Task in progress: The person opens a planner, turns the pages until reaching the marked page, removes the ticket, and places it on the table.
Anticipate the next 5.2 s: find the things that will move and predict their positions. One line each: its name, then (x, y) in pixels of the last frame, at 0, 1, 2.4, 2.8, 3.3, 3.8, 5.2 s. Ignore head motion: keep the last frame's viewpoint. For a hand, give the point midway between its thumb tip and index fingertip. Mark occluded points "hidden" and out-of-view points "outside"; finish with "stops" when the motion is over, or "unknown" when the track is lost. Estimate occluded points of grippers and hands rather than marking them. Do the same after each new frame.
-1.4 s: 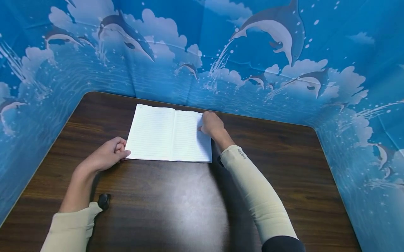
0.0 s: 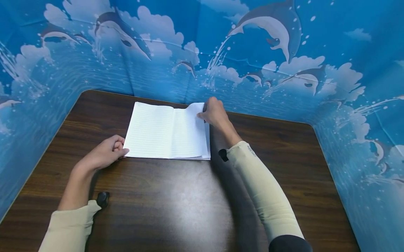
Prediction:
right hand: (195, 112) (182, 102) (152, 100) (146, 104) (137, 112) (130, 130) (153, 121)

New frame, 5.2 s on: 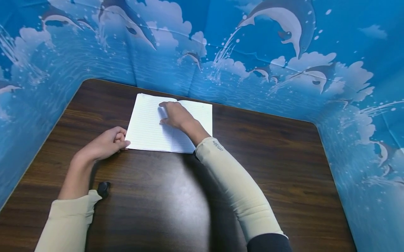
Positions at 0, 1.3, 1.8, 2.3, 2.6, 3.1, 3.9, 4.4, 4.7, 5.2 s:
right hand: (156, 113) (198, 117) (196, 116) (201, 111) (203, 108) (196, 101) (187, 98) (184, 94) (181, 94) (181, 90)

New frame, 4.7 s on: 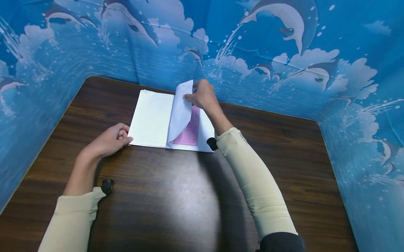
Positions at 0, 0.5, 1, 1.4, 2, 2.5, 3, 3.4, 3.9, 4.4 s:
right hand: (183, 91) (183, 87) (181, 86) (179, 85) (170, 86) (160, 87) (150, 91) (146, 97) (144, 98) (144, 101)

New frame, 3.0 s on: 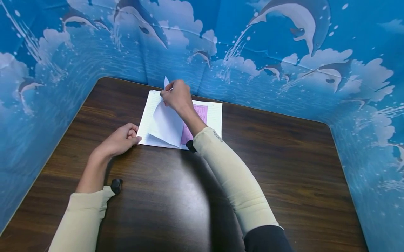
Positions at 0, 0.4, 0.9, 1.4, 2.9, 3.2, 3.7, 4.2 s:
right hand: (159, 92) (155, 97) (153, 98) (152, 101) (169, 102) (179, 100) (195, 101) (204, 106)

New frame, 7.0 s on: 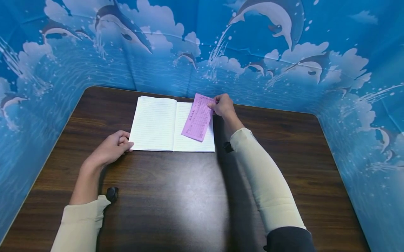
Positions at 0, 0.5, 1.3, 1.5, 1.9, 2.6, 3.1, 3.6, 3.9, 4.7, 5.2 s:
pink paper ticket: (199, 118) (212, 118) (230, 122) (234, 125) (243, 131) (242, 131) (245, 131) stops
right hand: (206, 104) (219, 105) (236, 109) (238, 113) (245, 116) (244, 117) (240, 113) (222, 114) (214, 115) (207, 118) (208, 118)

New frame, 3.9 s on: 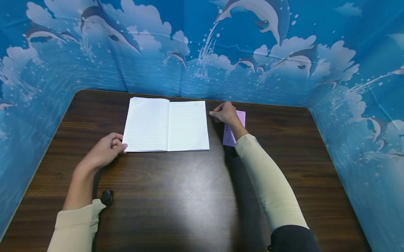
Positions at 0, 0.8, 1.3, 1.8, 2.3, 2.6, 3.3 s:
green-covered lined notebook: (169, 125) (169, 125) (168, 124) (171, 122) (184, 123) (187, 118) (187, 124)
left hand: (121, 141) (120, 141) (119, 134) (130, 126) (163, 122) (186, 126) (200, 142)

